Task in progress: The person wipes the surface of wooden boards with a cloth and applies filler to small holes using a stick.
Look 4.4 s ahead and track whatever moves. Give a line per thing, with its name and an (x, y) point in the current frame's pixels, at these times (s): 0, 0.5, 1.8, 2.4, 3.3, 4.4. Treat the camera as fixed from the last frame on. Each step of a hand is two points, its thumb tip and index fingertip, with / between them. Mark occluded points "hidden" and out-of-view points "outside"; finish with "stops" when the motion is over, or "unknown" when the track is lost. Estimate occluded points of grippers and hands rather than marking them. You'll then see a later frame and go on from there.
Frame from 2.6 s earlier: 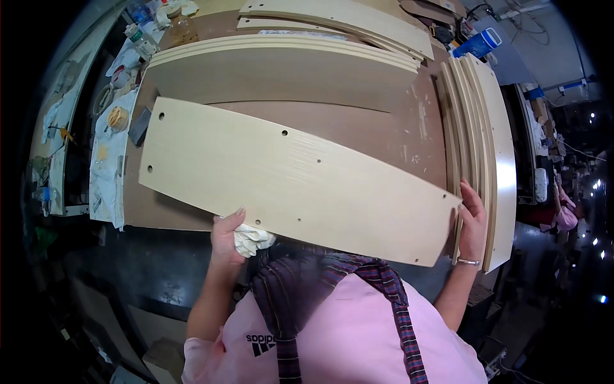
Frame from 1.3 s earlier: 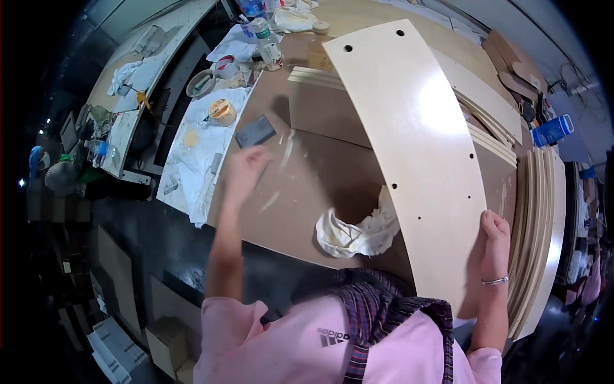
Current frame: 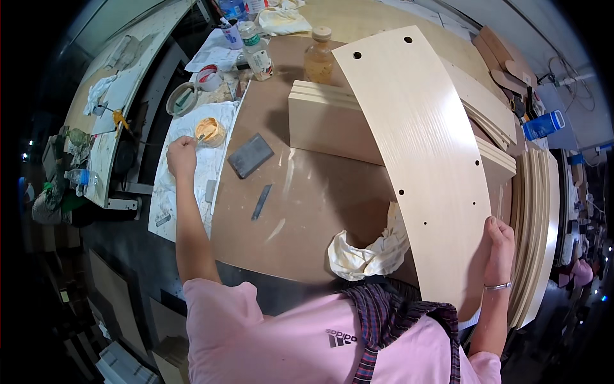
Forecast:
light wooden board with drilled holes: (434, 173) (420, 175) (421, 192) (422, 194) (416, 195) (418, 221)
flat filler stick: (202, 137) (231, 141) (442, 223) (432, 219) (370, 217) (258, 163)
left hand: (194, 140)/(193, 141) (222, 153)/(222, 152) (419, 228)/(423, 227) (409, 226)/(412, 224) (345, 227)/(344, 228) (243, 192)/(245, 192)
right hand: (491, 215)/(490, 234) (482, 218)/(480, 234) (474, 231)/(463, 237) (476, 228)/(467, 240) (481, 233)/(475, 245) (479, 266)/(477, 279)

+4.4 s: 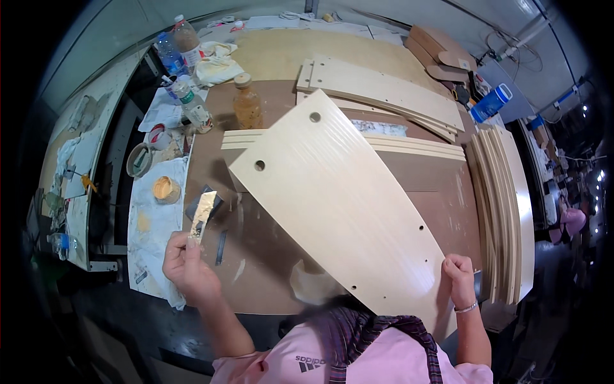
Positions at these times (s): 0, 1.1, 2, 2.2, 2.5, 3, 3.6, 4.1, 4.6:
light wooden board with drilled holes: (369, 235) (368, 235) (357, 248) (361, 252) (363, 249) (387, 252) (385, 251) (384, 240) (422, 223)
stained white cloth: (313, 282) (313, 282) (313, 282) (313, 282) (313, 282) (300, 264) (464, 206) (458, 212) (457, 214)
flat filler stick: (202, 215) (165, 192) stops
left hand: (194, 242)/(196, 242) (155, 199)/(148, 199) (263, 172)/(272, 161) (268, 176)/(277, 168) (256, 164)/(268, 163) (288, 246)/(286, 241) (435, 233)/(446, 217) (428, 232)/(440, 222) (427, 241)/(441, 228)
right hand: (444, 262)/(446, 274) (444, 267)/(449, 280) (445, 275)/(451, 284) (447, 276)/(453, 285) (449, 278)/(451, 286) (459, 282)/(461, 292) (448, 258)/(443, 268) (447, 252)/(442, 262) (471, 241)/(466, 251)

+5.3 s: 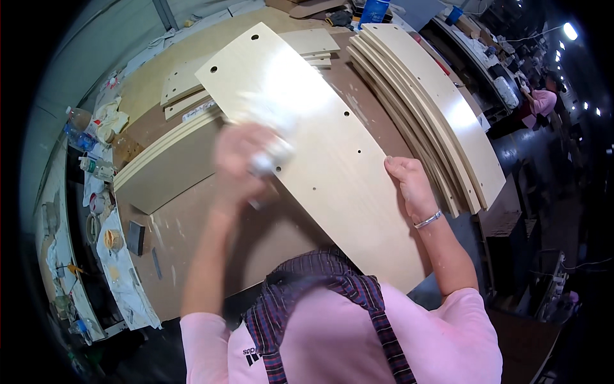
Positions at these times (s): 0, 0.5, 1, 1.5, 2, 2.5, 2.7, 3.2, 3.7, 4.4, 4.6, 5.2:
light wooden board with drilled holes: (321, 154) (427, 94) (441, 89) (428, 86) (443, 93) stops
stained white cloth: (269, 134) (217, 223) (235, 227) (224, 222) (161, 224) (170, 255) (170, 232) (310, 158) (334, 162) (375, 135) (290, 205) (197, 213)
light wooden board with drilled holes: (178, 168) (178, 168) (178, 168) (178, 168) (199, 143) (217, 184) (234, 197) (278, 194) (309, 183) (282, 209) (287, 216) (276, 226)
left hand: (263, 156)/(269, 141) (210, 215)/(206, 206) (228, 219)/(227, 214) (205, 207)/(208, 210) (153, 206)/(141, 200) (163, 231)/(162, 232) (172, 216)/(163, 212) (312, 159)/(318, 149) (331, 178)/(334, 162) (374, 190)/(377, 152) (294, 193)/(289, 175) (214, 236)/(208, 223)
right hand: (386, 160)/(385, 175) (481, 106)/(477, 118) (475, 88)/(473, 101) (458, 80)/(458, 85) (317, 113)/(328, 96) (374, 129)/(372, 123) (381, 143)/(377, 142) (384, 133)/(375, 135) (393, 130)/(376, 136) (418, 152)/(400, 154) (433, 161)/(413, 166) (421, 167)/(406, 171)

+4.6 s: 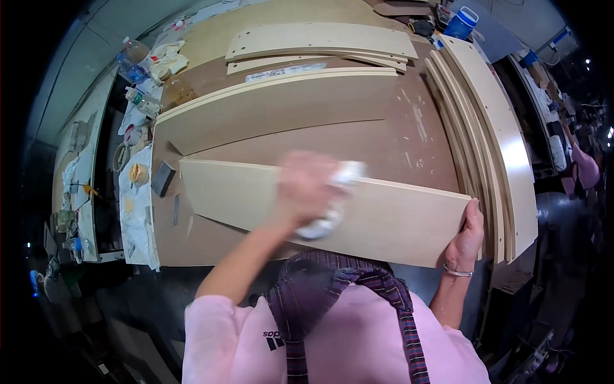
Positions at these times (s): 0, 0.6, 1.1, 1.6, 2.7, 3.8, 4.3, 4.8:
stained white cloth: (331, 200) (240, 174) (183, 189) (193, 176) (192, 169) (422, 167) (184, 188) (224, 210)
light wooden board with drilled holes: (326, 211) (322, 208) (325, 203) (301, 204) (308, 205) (317, 181) (329, 191) (358, 193)
left hand: (335, 187)/(335, 168) (240, 205)/(238, 190) (206, 200)/(202, 194) (210, 177)/(196, 167) (210, 181)/(205, 165) (385, 204)/(409, 187) (189, 200)/(182, 182) (224, 235)/(222, 226)
right hand: (477, 198)/(457, 196) (462, 199)/(446, 197) (458, 196)/(442, 197) (462, 194)/(447, 194) (459, 185)/(443, 185) (447, 129)/(429, 133) (504, 167)/(471, 162) (540, 188)/(518, 182)

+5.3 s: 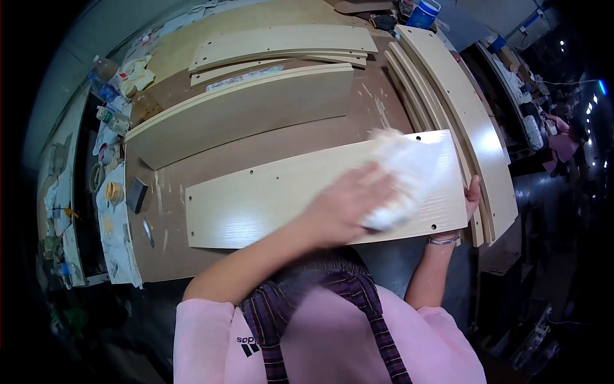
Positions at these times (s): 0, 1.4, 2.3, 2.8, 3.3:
stained white cloth: (403, 180) (200, 273) (246, 261) (255, 256) (350, 210)
light wooden board with drilled holes: (317, 194) (344, 195) (276, 208) (287, 201) (274, 194)
left hand: (362, 215)/(379, 185) (206, 276)/(206, 265) (237, 228)/(248, 217) (241, 216)/(250, 205) (310, 250)/(321, 210)
right hand: (477, 176)/(447, 152) (470, 178)/(440, 148) (388, 184)/(379, 166) (343, 181)/(347, 197) (345, 196)/(341, 192)

